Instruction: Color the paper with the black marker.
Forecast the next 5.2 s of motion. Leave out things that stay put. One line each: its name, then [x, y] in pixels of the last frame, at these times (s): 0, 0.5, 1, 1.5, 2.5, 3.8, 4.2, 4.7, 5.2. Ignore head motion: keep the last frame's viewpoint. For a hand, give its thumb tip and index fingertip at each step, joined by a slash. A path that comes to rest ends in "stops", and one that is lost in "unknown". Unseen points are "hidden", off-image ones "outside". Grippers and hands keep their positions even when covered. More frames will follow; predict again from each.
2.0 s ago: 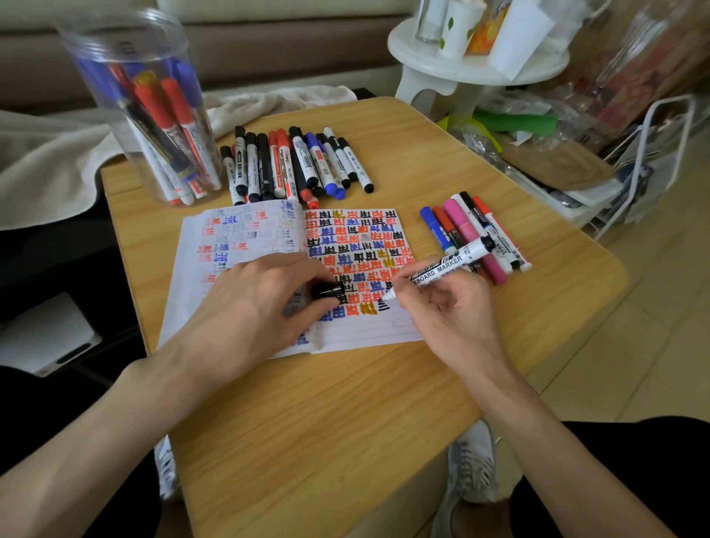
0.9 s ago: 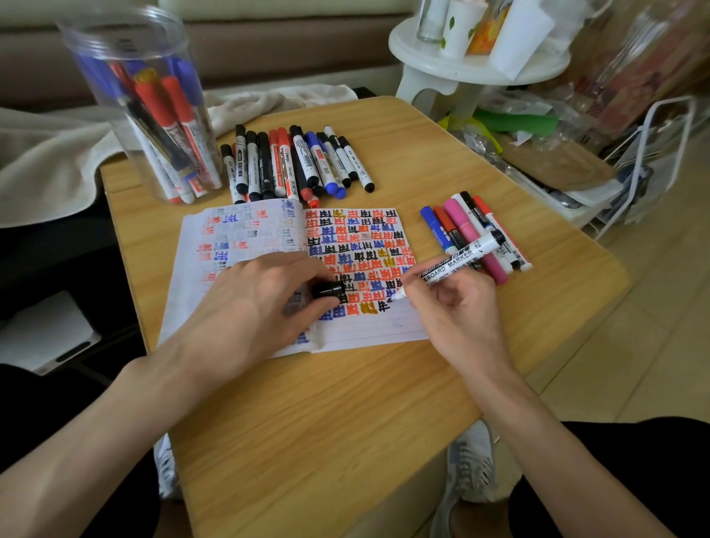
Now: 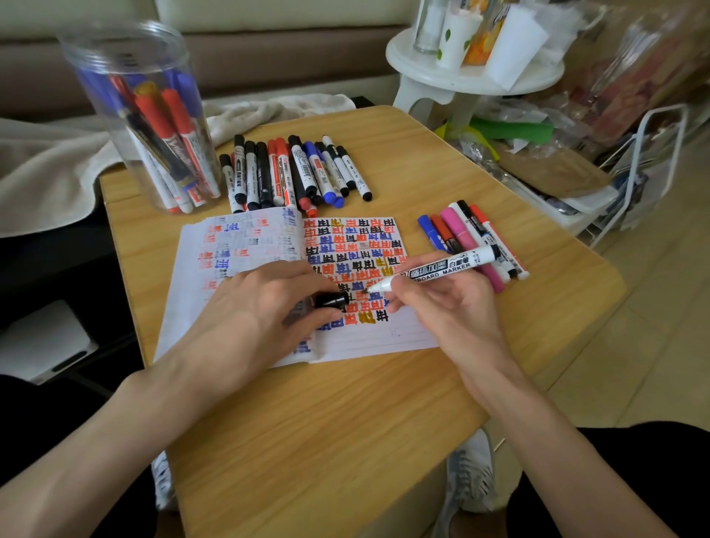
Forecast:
black whiteboard marker: [435, 268] [401, 286] [382, 283] [360, 263] outside hidden hidden [203, 142] [203, 142]
black marker cap: [331, 300] [328, 296] [319, 280] [300, 261] outside hidden hidden [189, 100] [189, 100]
left hand: [340, 310]/[341, 289] [336, 306]/[339, 286] [324, 285]/[330, 270] [300, 260]/[311, 256] outside [143, 16]/[142, 69] [204, 105]/[174, 77] [307, 204]/[313, 181] [282, 228]/[297, 212]
right hand: [394, 282]/[397, 278] [365, 306]/[365, 278] [380, 291]/[379, 269] [357, 266]/[356, 249] [285, 239]/[282, 222] [284, 239]/[284, 220] [283, 238]/[284, 218] [308, 218]/[315, 204] [300, 189]/[321, 179]

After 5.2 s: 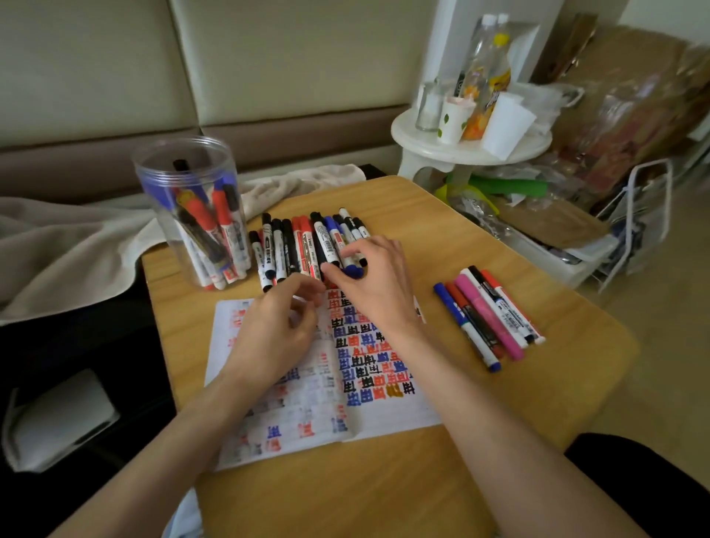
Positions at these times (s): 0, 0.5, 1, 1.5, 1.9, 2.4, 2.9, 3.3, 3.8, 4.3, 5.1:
black whiteboard marker: [351, 241] [349, 244] [434, 314] [459, 332] [505, 321] [488, 345] [484, 345] [473, 346] stops
black marker cap: hidden hidden [382, 331] [406, 345] [360, 324] [369, 348] [365, 352] stops
left hand: [310, 304]/[324, 290] [310, 311]/[319, 288] [411, 340]/[403, 320] [419, 346]/[409, 355] [370, 330]/[364, 333] [387, 355]/[382, 346] [383, 359]/[377, 351] stops
right hand: [325, 265]/[343, 254] [359, 247]/[369, 243] [463, 294]/[453, 292] [446, 323]/[435, 336] [499, 316]/[480, 313] [449, 351]/[447, 355] [451, 351]/[444, 366] [442, 355]/[438, 358] [435, 360]/[434, 358] stops

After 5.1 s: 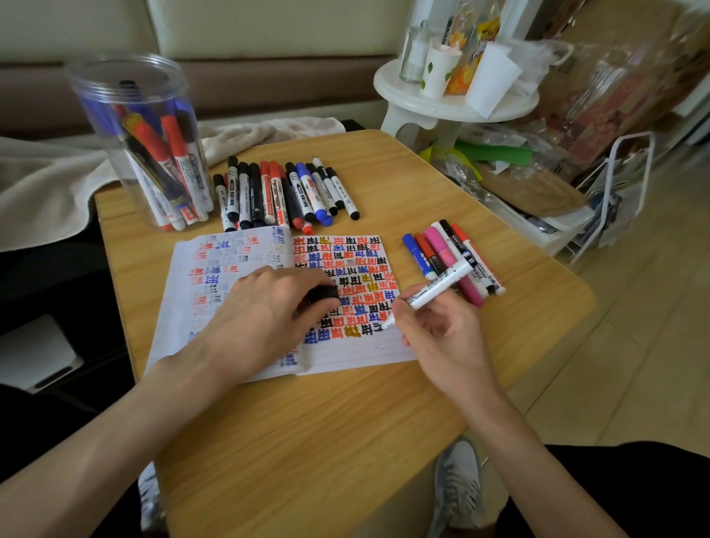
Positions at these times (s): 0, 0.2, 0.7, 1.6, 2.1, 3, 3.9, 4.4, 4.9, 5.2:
black whiteboard marker: [428, 293] [439, 290] [432, 292] [432, 294] [437, 291] [418, 279] [360, 279] [289, 229] [153, 67] outside
black marker cap: [323, 293] [322, 293] [322, 293] [322, 293] [322, 293] [343, 299] [302, 277] [243, 200] outside outside
left hand: [340, 298]/[336, 291] [340, 300]/[337, 291] [340, 301]/[337, 291] [340, 301]/[336, 292] [340, 300]/[337, 294] [357, 313]/[353, 294] [316, 284]/[319, 272] [261, 215]/[264, 205] [101, 21]/[100, 1] outside
right hand: [394, 305]/[397, 303] [404, 303]/[405, 304] [397, 302]/[397, 301] [397, 304]/[399, 307] [399, 303]/[402, 303] [387, 283]/[386, 280] [372, 281]/[372, 273] [324, 258]/[333, 227] [266, 275]/[259, 255] [255, 266]/[251, 247]

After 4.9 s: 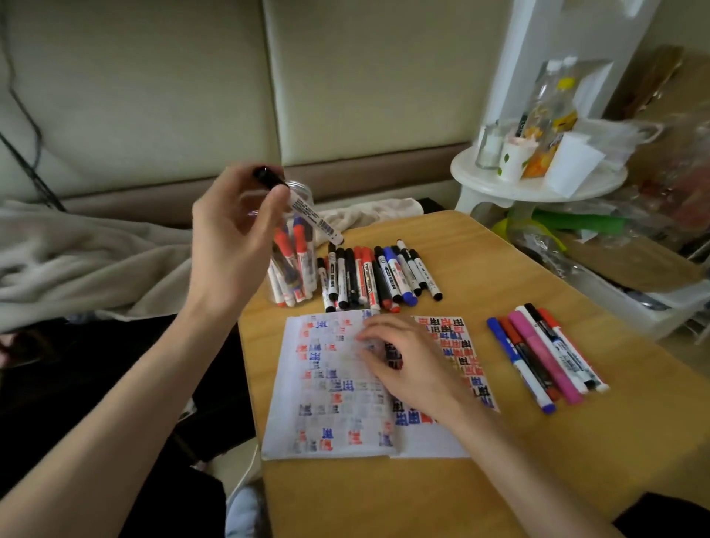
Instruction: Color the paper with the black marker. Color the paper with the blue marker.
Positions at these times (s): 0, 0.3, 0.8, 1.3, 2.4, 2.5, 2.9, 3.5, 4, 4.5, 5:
black whiteboard marker: [306, 211] [260, 153] [290, 213] hidden hidden hidden hidden hidden hidden hidden hidden
black marker cap: [268, 179] [230, 102] [282, 188] hidden hidden hidden hidden hidden hidden hidden hidden
blue whiteboard marker: [398, 274] [398, 274] [398, 274] [398, 274] [393, 270] [393, 270] [414, 272] [486, 339] [507, 361] stops
blue marker cap: [389, 255] [389, 255] [389, 255] [389, 255] [386, 254] [386, 254] [390, 268] [434, 344] [451, 362] [454, 371] [449, 366]
left hand: [281, 188]/[282, 176] [242, 116]/[224, 84] [285, 183]/[278, 176] [315, 237]/[289, 201] [382, 328]/[389, 312] [379, 329]/[387, 314] [378, 327]/[383, 306] [447, 358]/[443, 339] [464, 368]/[455, 367] [457, 370]/[440, 403] [467, 380]/[463, 373]
right hand: [361, 354]/[355, 335] [352, 346]/[348, 327] [351, 344]/[348, 326] [350, 343]/[347, 326] [398, 285]/[405, 294] [401, 287]/[405, 293] [445, 276]/[451, 269] [481, 340]/[472, 345] [483, 348]/[469, 365] [487, 366]/[478, 361] [485, 360]/[474, 366]

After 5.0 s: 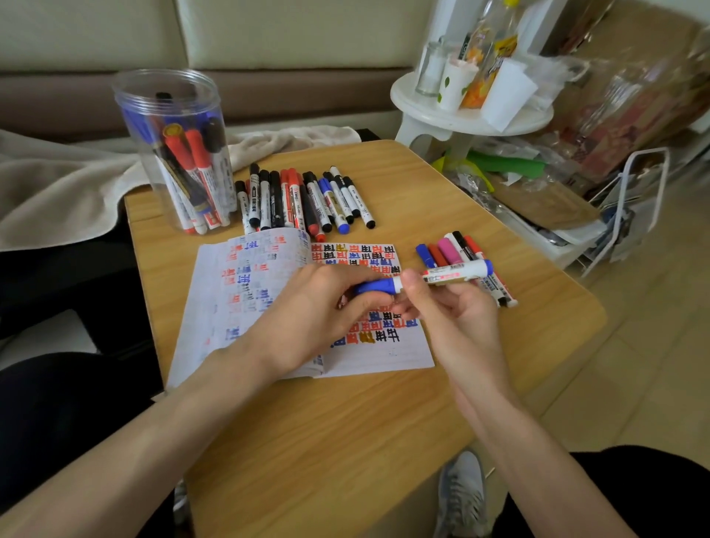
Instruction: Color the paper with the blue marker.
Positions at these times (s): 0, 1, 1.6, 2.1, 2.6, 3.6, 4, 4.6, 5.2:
blue whiteboard marker: [435, 275] [429, 276] [459, 288] [464, 298] [455, 305] [459, 305] [454, 308] [458, 304] [459, 307]
blue marker cap: [376, 287] [375, 289] [329, 288] [327, 297] [330, 302] stops
left hand: [392, 297]/[389, 292] [382, 290]/[372, 312] [340, 291]/[341, 286] [343, 302]/[340, 290] stops
right hand: [410, 275]/[400, 284] [414, 266]/[403, 284] [442, 282]/[435, 294] [436, 298]/[435, 305] [426, 308]/[429, 312] [432, 310]/[433, 309] [423, 314]/[427, 315] [430, 310]/[431, 309] [429, 312]/[431, 314]

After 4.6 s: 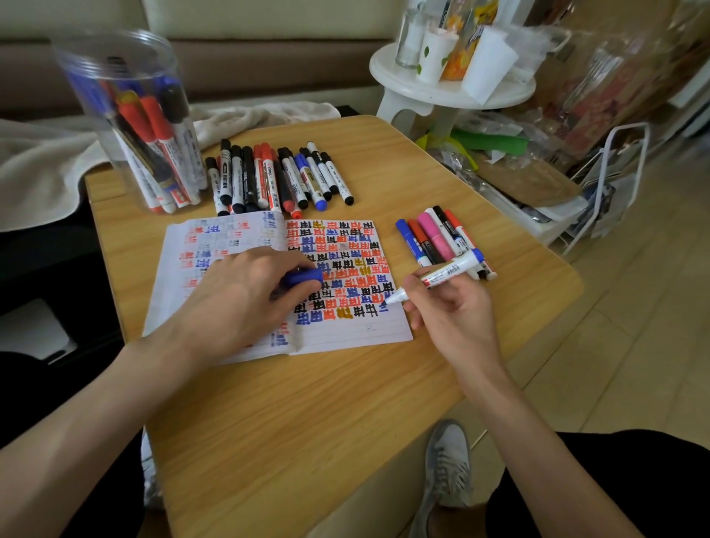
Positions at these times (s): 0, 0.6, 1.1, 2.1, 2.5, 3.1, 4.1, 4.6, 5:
blue whiteboard marker: [436, 276] [437, 278] [436, 280] [447, 266] [404, 252] [345, 257] [316, 246] [237, 171] outside
blue marker cap: [303, 277] [303, 278] [303, 278] [313, 271] [317, 269] [291, 255] [259, 243] [184, 135] outside
left hand: [318, 282]/[314, 270] [320, 281]/[314, 270] [318, 281]/[315, 271] [326, 280]/[325, 256] [330, 287]/[327, 256] [305, 260]/[309, 243] [270, 249]/[274, 234] [210, 155]/[206, 146] outside
right hand: [409, 283]/[410, 283] [408, 285]/[410, 288] [407, 289]/[409, 291] [418, 269]/[417, 263] [373, 257]/[378, 251] [356, 258]/[355, 247] [321, 245]/[318, 233] [283, 233]/[295, 195] [258, 255]/[255, 229]

